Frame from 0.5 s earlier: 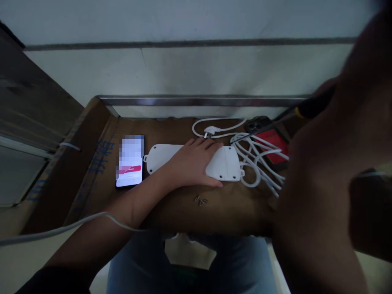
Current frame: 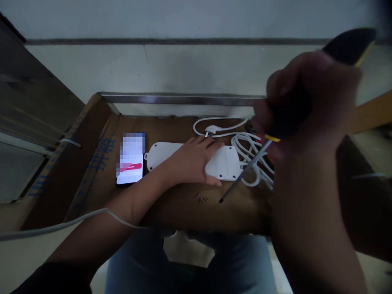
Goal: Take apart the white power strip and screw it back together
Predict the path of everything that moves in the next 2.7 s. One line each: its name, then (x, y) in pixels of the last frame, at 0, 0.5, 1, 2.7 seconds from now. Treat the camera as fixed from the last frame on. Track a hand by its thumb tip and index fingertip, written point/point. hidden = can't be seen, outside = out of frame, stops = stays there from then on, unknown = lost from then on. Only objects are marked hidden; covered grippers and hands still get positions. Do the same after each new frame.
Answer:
black and yellow screwdriver: hidden (240, 148) (264, 138) (314, 112)
small metal screw: hidden (207, 198) (213, 196) (222, 181)
left hand: (220, 184)/(224, 145) (219, 188)/(226, 151) (221, 183)/(226, 148) (212, 188)/(211, 191)

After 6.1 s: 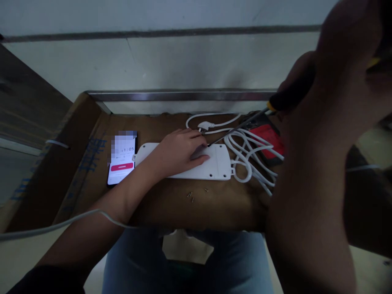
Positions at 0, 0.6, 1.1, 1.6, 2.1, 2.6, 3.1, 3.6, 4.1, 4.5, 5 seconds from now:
black and yellow screwdriver: hidden (250, 87) (251, 73) (249, 76) (251, 79) (245, 80) (252, 80) (259, 92) (265, 89) (264, 77) (260, 82)
left hand: (208, 156)/(205, 148) (219, 156)/(212, 141) (221, 150)/(215, 140) (226, 136)/(218, 139) (222, 135)/(225, 138) (225, 136)/(217, 139) (225, 135)/(224, 137) (229, 137)/(220, 136) (233, 137)/(224, 134) (228, 133)/(225, 131) (232, 135)/(221, 131)

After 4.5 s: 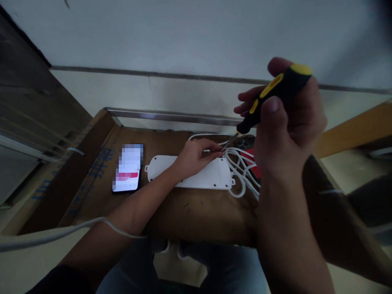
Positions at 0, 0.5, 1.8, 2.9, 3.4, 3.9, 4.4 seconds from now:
black and yellow screwdriver: (245, 126) (244, 126) (241, 130) (238, 128) (241, 129) (235, 129) (262, 143)
left hand: (223, 153)/(222, 151) (227, 155)/(218, 151) (225, 155)/(219, 153) (221, 157)/(215, 156) (209, 162)/(218, 158) (202, 160)/(217, 156) (197, 147)/(207, 147)
right hand: (277, 101)/(274, 64) (244, 113)/(274, 89) (268, 105)/(255, 75) (262, 99)/(242, 96) (258, 98)/(255, 98) (232, 109)/(245, 117) (285, 101)/(273, 102)

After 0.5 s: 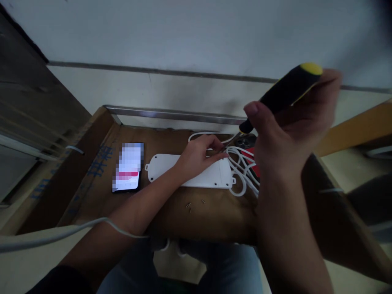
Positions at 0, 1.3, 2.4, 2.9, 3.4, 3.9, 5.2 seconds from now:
black and yellow screwdriver: (248, 125) (245, 129) (242, 127) (244, 128) (239, 128) (266, 142) (237, 156)
left hand: (228, 155)/(220, 150) (227, 154)/(220, 153) (222, 157)/(216, 155) (210, 162)/(219, 157) (203, 159)/(218, 155) (198, 146)/(209, 146) (200, 144)/(209, 146)
right hand: (249, 112)/(279, 87) (275, 103)/(260, 73) (268, 97)/(246, 95) (264, 97)/(259, 97) (236, 108)/(248, 116) (291, 100)/(277, 101) (234, 134)/(236, 130)

